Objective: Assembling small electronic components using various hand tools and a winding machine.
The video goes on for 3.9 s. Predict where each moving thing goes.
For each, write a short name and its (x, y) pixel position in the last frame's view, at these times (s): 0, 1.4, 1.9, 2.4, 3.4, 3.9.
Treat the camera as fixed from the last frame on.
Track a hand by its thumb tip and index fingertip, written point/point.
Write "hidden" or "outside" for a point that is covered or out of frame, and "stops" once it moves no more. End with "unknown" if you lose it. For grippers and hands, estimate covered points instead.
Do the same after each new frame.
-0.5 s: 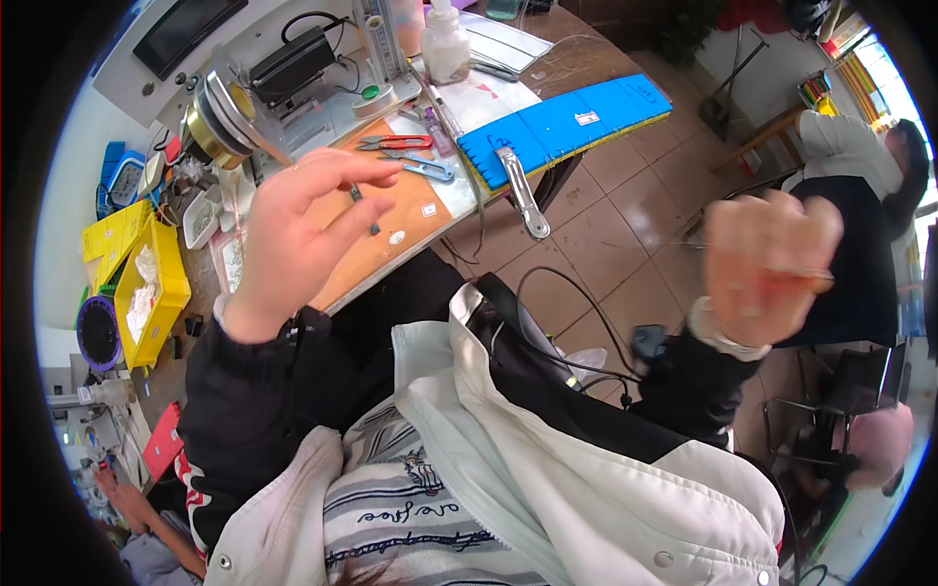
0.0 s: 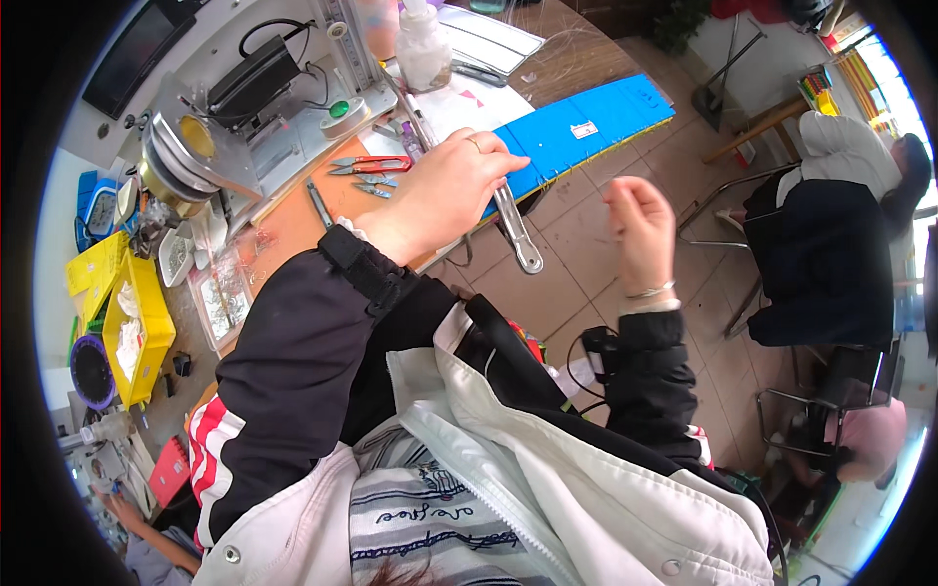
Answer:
thin wire strand: (586, 182) (602, 186) (596, 173) (588, 157) (765, 172) hidden
left hand: (495, 180)/(523, 162) (525, 208)/(564, 155) (525, 210)/(568, 164) (523, 210)/(565, 163) (575, 560)/(601, 530) outside
right hand: (620, 183)/(614, 184) (615, 195)/(625, 188) (644, 294)/(654, 283) (595, 164)/(606, 159) (766, 175)/(762, 168) (786, 163)/(780, 151)

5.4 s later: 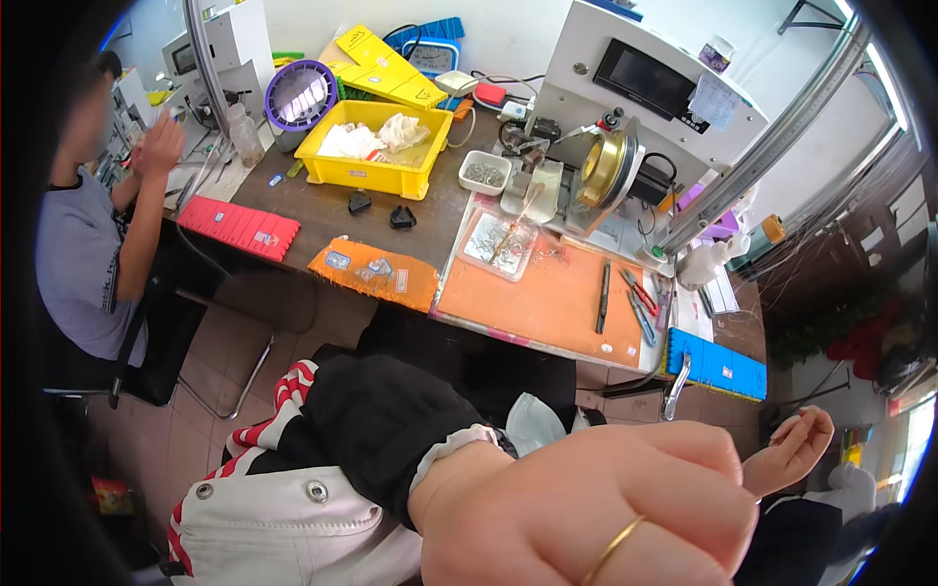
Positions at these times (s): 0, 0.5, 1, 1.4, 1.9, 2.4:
right hand: (816, 413)/(810, 415) (812, 415)/(805, 416) (843, 448)/(844, 434) (858, 449)/(847, 449) (832, 432)/(820, 435) (810, 432)/(799, 435)

